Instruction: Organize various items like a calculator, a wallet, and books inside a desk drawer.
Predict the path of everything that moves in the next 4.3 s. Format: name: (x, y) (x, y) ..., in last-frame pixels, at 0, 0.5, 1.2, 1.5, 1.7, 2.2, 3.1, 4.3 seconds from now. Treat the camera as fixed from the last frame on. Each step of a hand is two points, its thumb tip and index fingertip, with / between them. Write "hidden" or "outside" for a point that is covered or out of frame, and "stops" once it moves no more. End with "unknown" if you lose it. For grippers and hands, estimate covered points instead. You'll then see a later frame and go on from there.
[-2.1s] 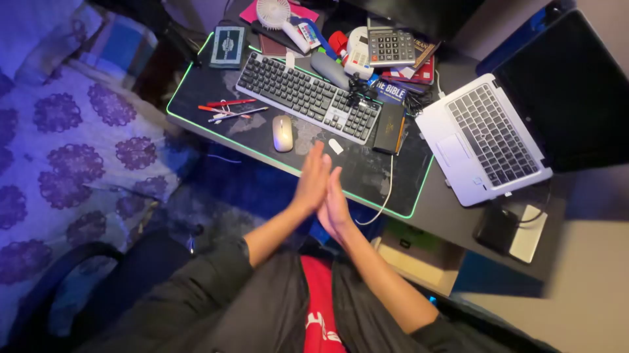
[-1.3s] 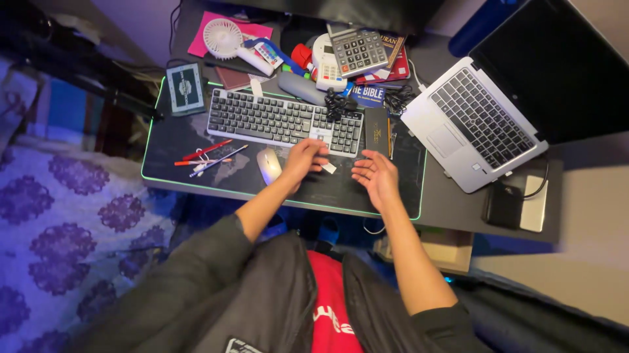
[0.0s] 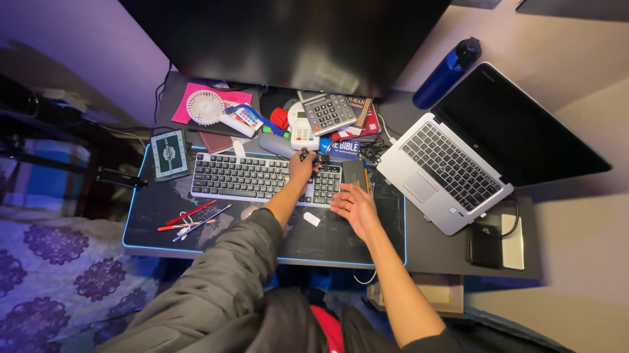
white keypad meter with black cord: (302, 127) (302, 141) (340, 204) (370, 223) (395, 228) (394, 269) (376, 346) outside
left hand: (314, 153)/(315, 154) (303, 159)/(305, 160) (323, 248)/(320, 245) (360, 267)/(347, 245) (385, 264)/(370, 247) (392, 300)/(379, 284) outside outside
right hand: (352, 186)/(340, 186) (342, 185)/(330, 189) (358, 200)/(352, 190) (389, 223)/(382, 211) (417, 229)/(405, 217) (422, 264)/(405, 252) outside outside

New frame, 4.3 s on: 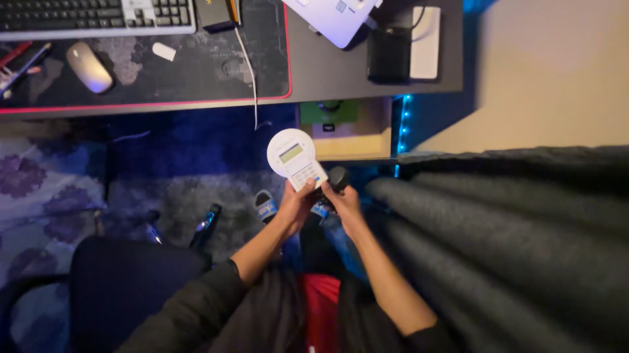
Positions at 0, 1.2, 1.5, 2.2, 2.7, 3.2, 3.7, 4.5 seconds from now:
white keypad meter with black cord: (296, 161) (304, 161) (314, 146) (324, 137) (323, 140) stops
left hand: (313, 180)/(309, 168) (321, 180)/(318, 173) (334, 160)/(329, 155) (344, 143)/(346, 140) (345, 153)/(353, 153) (323, 152)/(309, 130) (324, 160)/(313, 128) (322, 157)/(316, 137)
right hand: (325, 184)/(325, 183) (370, 159)/(341, 162) (348, 158)/(351, 149) (350, 141)/(360, 129) (351, 141)/(357, 131) (347, 144)/(355, 134) (347, 154)/(356, 138) (342, 156)/(358, 137)

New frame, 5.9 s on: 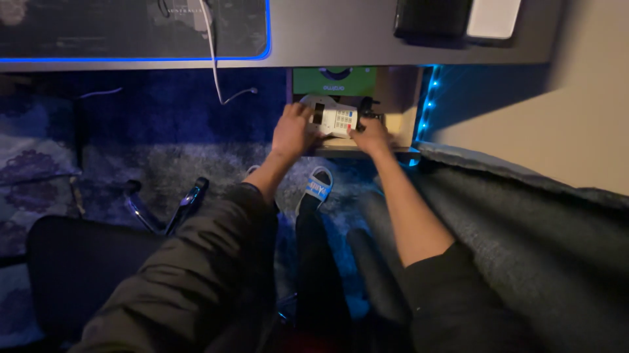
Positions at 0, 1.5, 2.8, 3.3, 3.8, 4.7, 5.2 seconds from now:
left hand: (320, 135)/(313, 111) (332, 165)/(319, 135) (322, 155)/(322, 139) (197, 187)/(210, 168) outside outside outside
right hand: (346, 132)/(354, 121) (332, 153)/(351, 137) (362, 131)/(361, 126) (225, 177)/(216, 162) (21, 137)/(38, 115) outside outside

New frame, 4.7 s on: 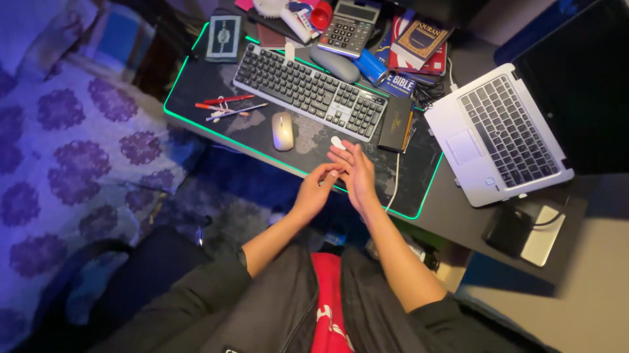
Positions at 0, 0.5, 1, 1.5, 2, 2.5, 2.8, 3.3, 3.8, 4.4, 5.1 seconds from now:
silver wireless mouse: (283, 131) (293, 127) (297, 128) (335, 152) (372, 232) (427, 256) (446, 265) (458, 271) (470, 248) hidden hidden
left hand: (336, 173)/(341, 168) (287, 130)/(261, 93) (292, 130)/(269, 93) (320, 145)/(334, 142) (385, 236)/(386, 232) (460, 269)/(458, 264) (489, 287)/(487, 279) (480, 287)/(478, 285) (479, 279)/(479, 277) stops
right hand: (360, 147)/(343, 142) (331, 146)/(324, 143) (316, 147)/(310, 144) (346, 157)/(339, 151) (408, 237)/(390, 224) (445, 293)/(477, 280) (473, 295)/(501, 297) (479, 287)/(491, 288) (482, 261)/(491, 261) (489, 249)/(506, 245) (486, 274)/(495, 272)

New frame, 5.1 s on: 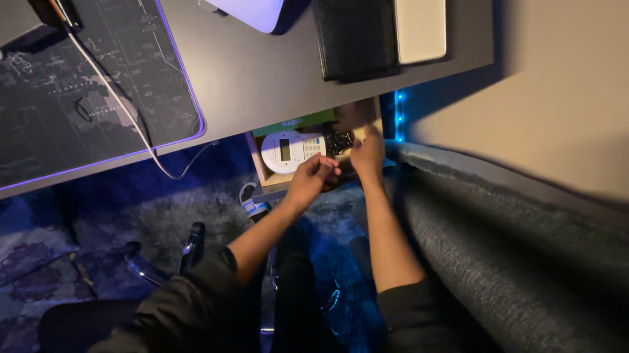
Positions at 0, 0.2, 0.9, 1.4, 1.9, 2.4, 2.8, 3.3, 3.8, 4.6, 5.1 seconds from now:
left hand: (329, 162)/(336, 165) (332, 163)/(339, 166) (309, 133)/(320, 129) (297, 133)/(319, 133) (278, 123)/(308, 118) (279, 149)/(295, 147) (197, 236)/(201, 198) outside outside outside outside
right hand: (360, 136)/(369, 125) (346, 143)/(350, 128) (343, 105)/(350, 105) (339, 109)/(341, 112) (342, 94)/(335, 90) (336, 121)/(338, 125) (224, 249)/(202, 221) outside outside outside outside

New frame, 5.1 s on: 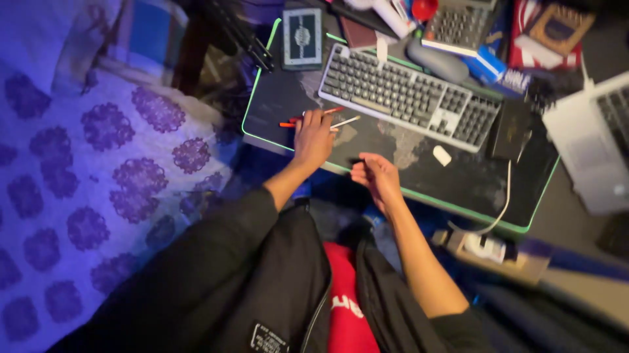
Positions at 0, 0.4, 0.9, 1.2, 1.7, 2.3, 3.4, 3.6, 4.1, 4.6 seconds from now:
blue pencil: (339, 124) (347, 122) (379, 160) (379, 159) (369, 159) (389, 144) (409, 172) (413, 167) (397, 173) (400, 175)
red pen: (326, 112) (326, 112) (326, 112) (333, 109) (344, 109) (372, 146) (387, 147) (397, 175) stops
orange pen: (290, 125) (290, 125) (290, 125) (290, 125) (290, 125) (290, 125) (290, 125) (290, 125) (311, 122) (316, 108)
left hand: (333, 137)/(329, 117) (339, 126)/(339, 118) (364, 165)/(368, 164) (330, 118)/(330, 105) (341, 112)/(341, 117) (375, 143)/(377, 162) (412, 125)/(412, 137) (421, 160)/(419, 166) (315, 129)/(316, 119) (313, 120)/(311, 115)
right hand: (369, 158)/(361, 157) (363, 154)/(356, 151) (397, 145)/(374, 145) (401, 147)/(379, 146) (381, 152)/(372, 142) (397, 139)/(385, 138) (418, 173)/(400, 167) (423, 170)/(402, 178) (420, 161)/(398, 160) (430, 156)/(413, 184)

